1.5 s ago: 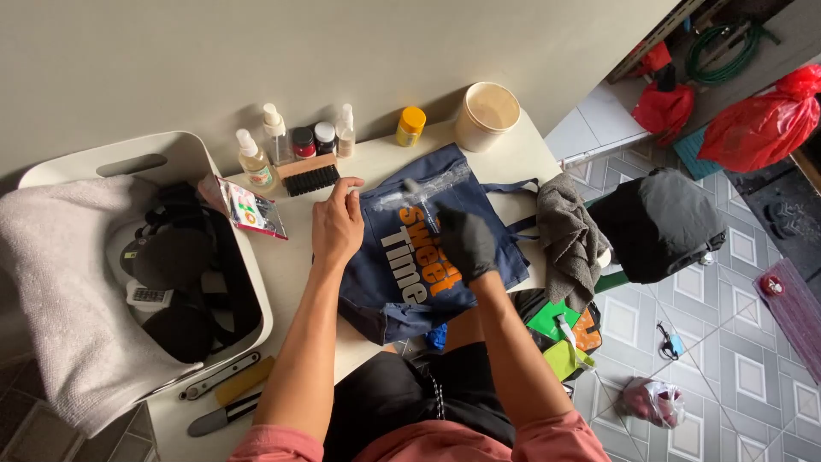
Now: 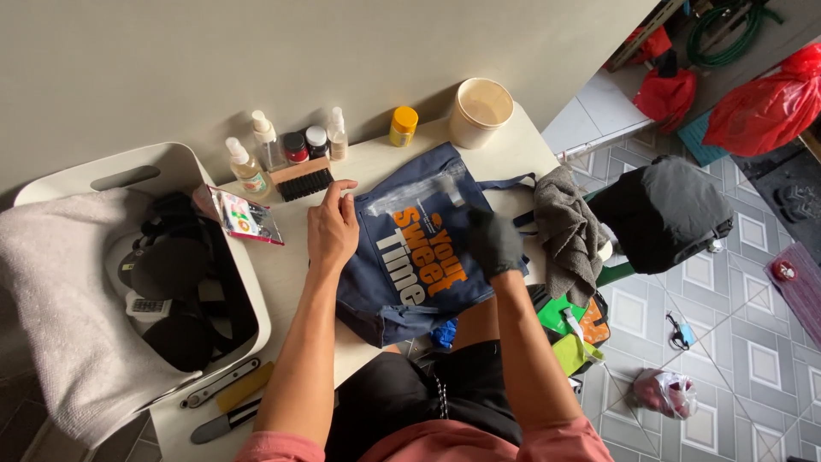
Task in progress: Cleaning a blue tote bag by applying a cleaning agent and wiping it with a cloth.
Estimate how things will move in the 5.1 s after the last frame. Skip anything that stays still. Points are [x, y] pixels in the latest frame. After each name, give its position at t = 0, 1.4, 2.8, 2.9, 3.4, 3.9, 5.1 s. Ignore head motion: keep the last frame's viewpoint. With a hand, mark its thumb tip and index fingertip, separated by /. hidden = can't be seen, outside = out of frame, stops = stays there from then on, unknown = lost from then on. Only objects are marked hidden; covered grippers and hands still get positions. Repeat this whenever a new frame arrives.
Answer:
small flat paintbrush: [459, 201] [421, 217] [501, 117] [502, 110] [467, 163] [398, 203] [436, 217]
right hand: [471, 226]/[468, 217] [426, 241]/[421, 231] [509, 120]/[515, 118] [510, 113]/[511, 114] [472, 153]/[464, 145] [414, 202]/[405, 196] [447, 225]/[445, 214]

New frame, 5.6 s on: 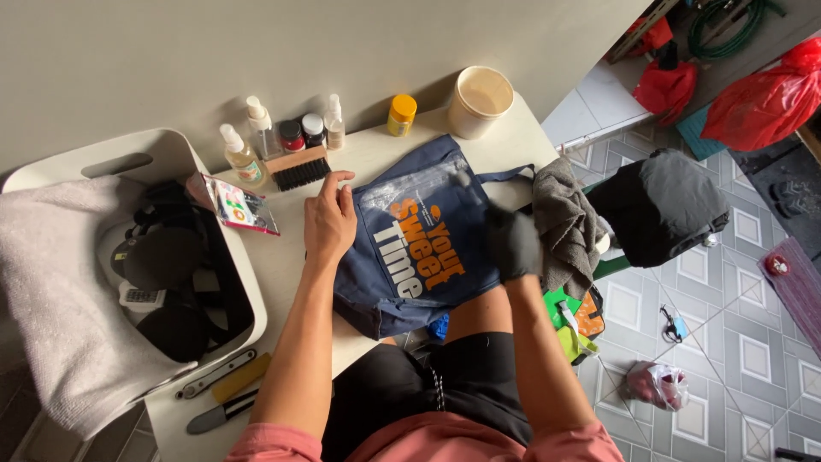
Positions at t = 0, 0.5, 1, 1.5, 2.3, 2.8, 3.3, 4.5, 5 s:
small flat paintbrush: [480, 195] [413, 241] [434, 199] [392, 234] [449, 206] [500, 96] hidden [465, 226] [418, 268]
right hand: [489, 216]/[485, 211] [429, 251]/[422, 243] [454, 220]/[449, 208] [438, 231]/[435, 222] [464, 224]/[459, 217] [522, 110]/[511, 116] [496, 167]/[495, 160] [471, 247]/[470, 236] [432, 290]/[419, 266]

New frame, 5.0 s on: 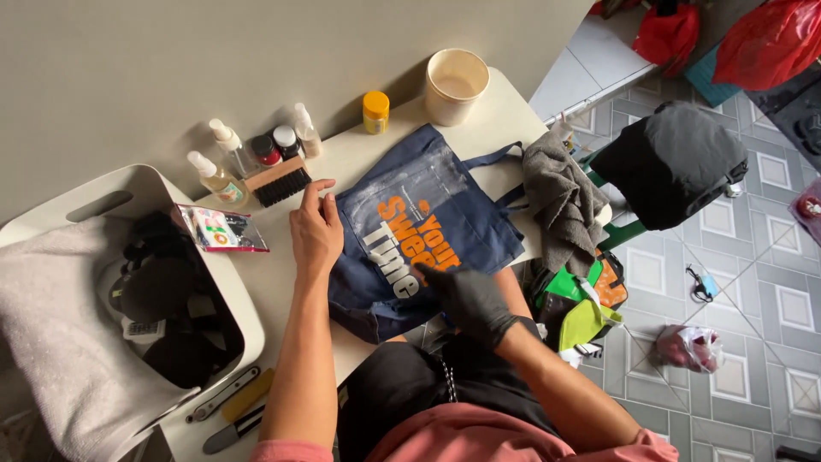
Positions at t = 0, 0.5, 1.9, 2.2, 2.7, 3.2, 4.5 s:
small flat paintbrush: [413, 264] [481, 205] [495, 159] [476, 78] [480, 178] [446, 303] [488, 235]
right hand: [429, 285]/[414, 263] [495, 223]/[490, 213] [514, 177]/[517, 167] [498, 77]/[494, 81] [484, 191]/[479, 178] [486, 275]/[480, 261] [489, 232]/[496, 227]

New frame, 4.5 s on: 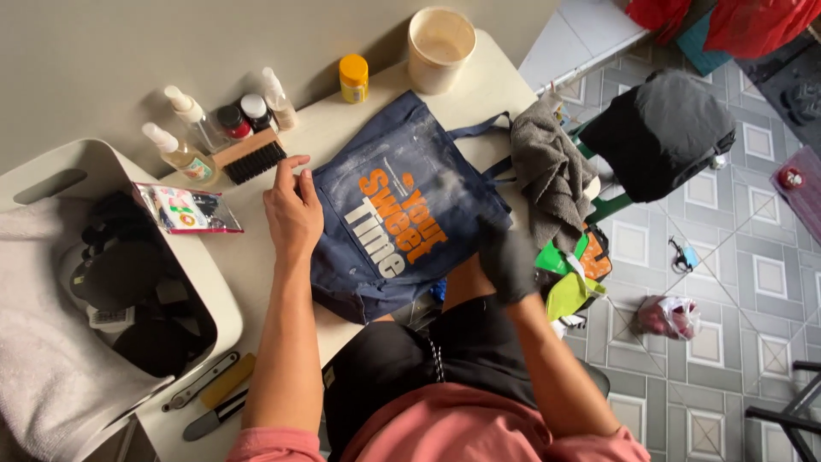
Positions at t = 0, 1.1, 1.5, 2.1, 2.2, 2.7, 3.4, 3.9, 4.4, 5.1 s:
small flat paintbrush: [476, 213] [464, 40] [461, 51] [432, 280] [448, 273] [489, 262] [470, 274] [475, 250] [472, 231] [450, 43]
right hand: [477, 210]/[484, 204] [488, 56]/[477, 59] [480, 52]/[475, 48] [518, 256]/[511, 244] [516, 261]/[512, 246] [489, 291]/[499, 271] [489, 281]/[485, 272] [504, 278]/[493, 259] [481, 249]/[468, 237] [474, 49]/[465, 49]

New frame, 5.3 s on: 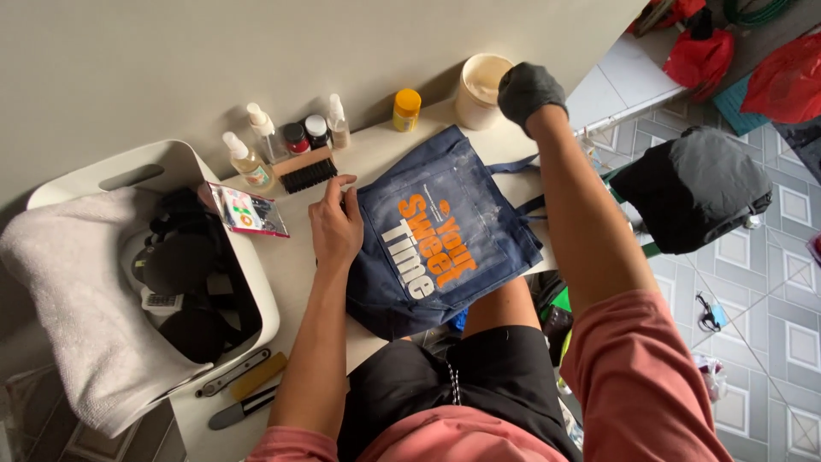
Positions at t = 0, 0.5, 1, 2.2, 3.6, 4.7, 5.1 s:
small flat paintbrush: [490, 89] [449, 261] [508, 245] [451, 311] [508, 298] [508, 219] [520, 69]
right hand: [515, 81]/[510, 83] [472, 277]/[464, 265] [523, 272]/[524, 260] [520, 314]/[514, 303] [531, 330]/[525, 306] [520, 230]/[520, 245] [540, 81]/[538, 73]

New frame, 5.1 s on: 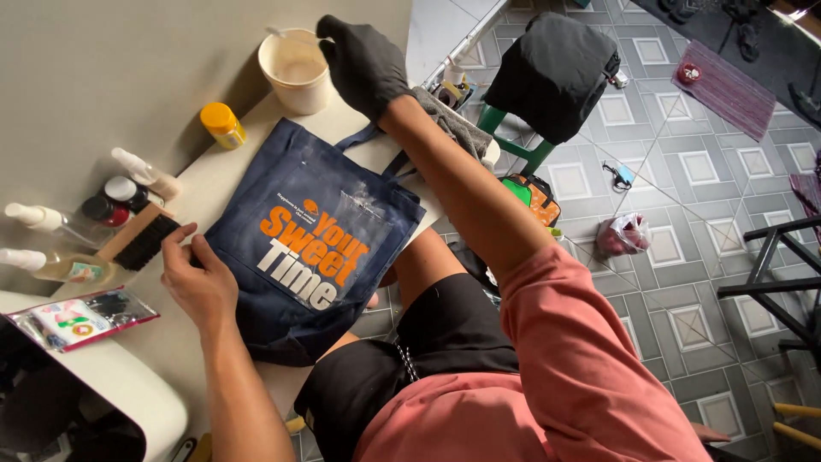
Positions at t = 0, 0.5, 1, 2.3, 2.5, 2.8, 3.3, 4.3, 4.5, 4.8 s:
small flat paintbrush: [300, 38] [294, 77] [310, 68] [412, 267] [399, 293] [415, 276] [403, 194] [357, 214] [395, 275] [395, 277]
right hand: [327, 44]/[322, 35] [317, 63]/[317, 64] [329, 54]/[329, 68] [436, 282]/[430, 265] [454, 257]/[449, 240] [452, 243]/[444, 228] [424, 218]/[415, 206] [385, 221]/[375, 209] [432, 281]/[418, 268] [421, 287]/[412, 275]

